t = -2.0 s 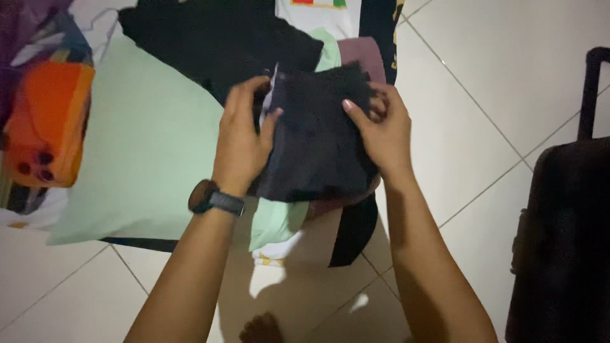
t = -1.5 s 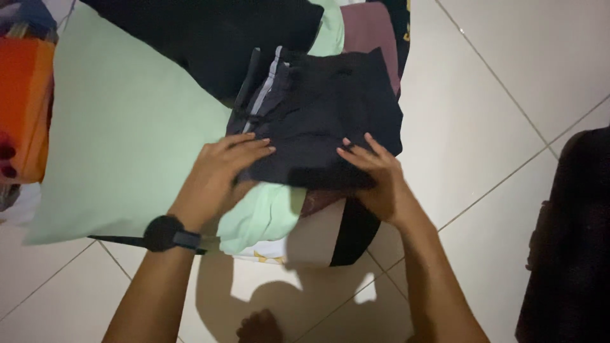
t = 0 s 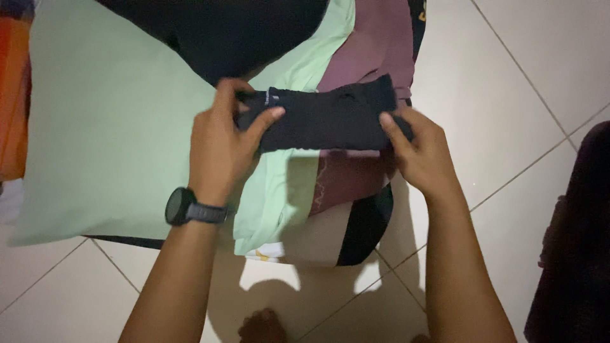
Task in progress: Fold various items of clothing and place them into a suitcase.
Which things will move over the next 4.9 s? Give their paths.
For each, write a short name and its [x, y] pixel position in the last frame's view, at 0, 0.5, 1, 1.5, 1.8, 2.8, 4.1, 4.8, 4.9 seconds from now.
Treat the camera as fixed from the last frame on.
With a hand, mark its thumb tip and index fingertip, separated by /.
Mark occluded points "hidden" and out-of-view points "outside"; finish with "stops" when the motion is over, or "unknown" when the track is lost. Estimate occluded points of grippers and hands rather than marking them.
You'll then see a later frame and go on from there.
dark shorts with light grey trim: [324, 118] [328, 113] [340, 119] [303, 112] [301, 117] [298, 128] [269, 158] [300, 175] [299, 175]
left hand: [285, 113]/[262, 101] [328, 141]/[330, 113] [337, 155]/[332, 114] [321, 169]/[321, 149] [288, 169]/[291, 150] [268, 120]/[257, 104] [247, 145]/[231, 136] [256, 204]/[263, 156] [266, 236]/[271, 159]
right hand: [377, 117]/[384, 121] [387, 95]/[406, 94] [403, 98]/[417, 119] [294, 105]/[307, 107] [295, 121]/[282, 102] [312, 144]/[338, 122] [250, 237]/[269, 164] [276, 221]/[307, 158] [275, 222]/[314, 145]

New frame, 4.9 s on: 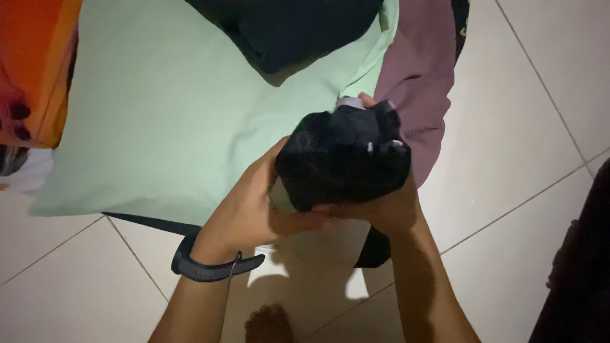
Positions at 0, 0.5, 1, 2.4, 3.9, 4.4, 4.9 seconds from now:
dark shorts with light grey trim: [343, 157] [358, 187] [419, 181] outside outside outside outside
left hand: [328, 217]/[319, 143] [325, 199]/[318, 150] [381, 212]/[360, 125] outside outside outside outside
right hand: [321, 210]/[346, 131] [326, 225]/[331, 166] [403, 164]/[374, 151] outside [608, 324]/outside [609, 315]/outside outside

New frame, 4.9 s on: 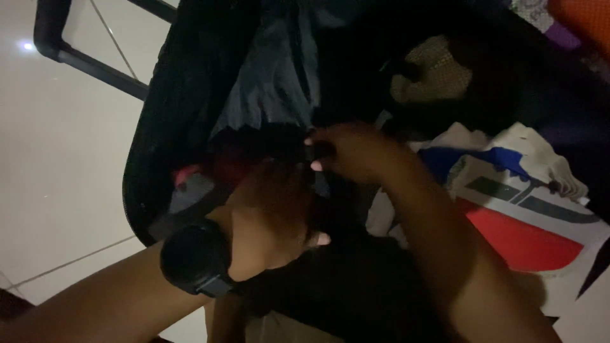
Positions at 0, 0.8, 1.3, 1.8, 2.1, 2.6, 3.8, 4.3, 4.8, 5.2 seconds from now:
dark shorts with light grey trim: [310, 152] [304, 159] [300, 159] [288, 153] [246, 152] hidden hidden hidden hidden hidden
left hand: [329, 241]/[309, 194] [329, 239]/[312, 198] [323, 243]/[307, 209] [281, 215]/[274, 178] [253, 235]/[260, 204] outside outside outside outside outside
right hand: [316, 170]/[316, 140] [333, 188]/[322, 144] [328, 178]/[312, 138] [300, 171]/[312, 150] [301, 137]/[314, 100] outside outside outside outside outside

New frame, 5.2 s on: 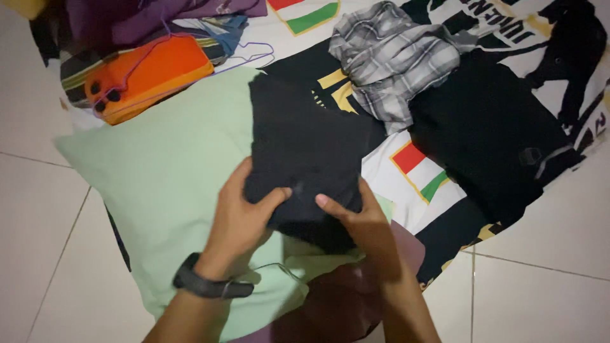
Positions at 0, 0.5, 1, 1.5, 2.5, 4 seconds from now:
folded black T-shirt with grey logo: [307, 157] [324, 173] [384, 198] stops
black drawstring shorts with reflective marks: [491, 133] [491, 133] [491, 133] [497, 172] [482, 231] [492, 260]
left hand: [286, 190]/[274, 160] [358, 214]/[349, 185] [460, 216]/[473, 170] [445, 187]/[431, 153] [468, 258]/[444, 174] [471, 276]/[477, 269]
right hand: [322, 197]/[346, 176] [413, 215]/[427, 186] [477, 225]/[550, 193] [529, 185]/[541, 187] [491, 247]/[495, 223] [505, 268]/[513, 226]

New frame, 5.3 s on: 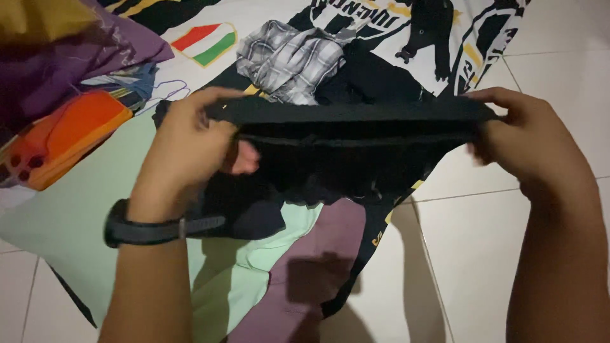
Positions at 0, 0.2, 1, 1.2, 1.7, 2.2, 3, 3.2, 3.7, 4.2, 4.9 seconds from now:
black drawstring shorts with reflective marks: [348, 143] [346, 111] [346, 204] [342, 209] [338, 185] [352, 183] [336, 199] [337, 204] [328, 205] [329, 195] [328, 205]
left hand: [230, 121]/[239, 97] [226, 79]/[226, 49] [267, 235]/[286, 206] [326, 206]/[331, 173] [348, 221]/[345, 167] [309, 185]/[317, 145] [308, 237]/[319, 216] [313, 245]/[326, 229] [311, 248]/[319, 218] [302, 227]/[304, 217] [310, 194]/[301, 173]
right hand: [476, 132]/[469, 104] [464, 98]/[452, 85] [434, 236]/[421, 200] [372, 216]/[369, 179] [363, 210]/[369, 161] [384, 180]/[392, 165] [390, 261]/[382, 229] [376, 267]/[373, 240] [356, 245]/[356, 218] [361, 249]/[375, 202] [356, 217]/[353, 212]

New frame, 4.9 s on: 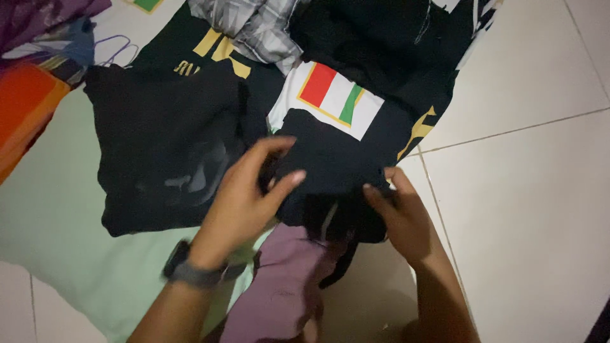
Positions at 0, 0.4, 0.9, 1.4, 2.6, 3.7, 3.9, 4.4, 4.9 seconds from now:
black drawstring shorts with reflective marks: [329, 181] [338, 167] [324, 161] [330, 155] [322, 155] [366, 137] [360, 154] [358, 146] [336, 153]
left hand: [300, 177]/[288, 145] [318, 145]/[317, 124] [287, 188]/[305, 160] [299, 148]/[295, 143] [328, 170]/[328, 145] [338, 173]/[341, 151] [330, 192]/[331, 160] [340, 167]/[319, 111] [319, 149]/[329, 115]
right hand: [369, 190]/[366, 181] [363, 163]/[388, 152] [354, 213]/[352, 179] [377, 184]/[371, 184] [352, 191]/[362, 156] [409, 124]/[404, 91] [370, 138]/[372, 113] [358, 148]/[361, 121] [353, 164]/[353, 120]

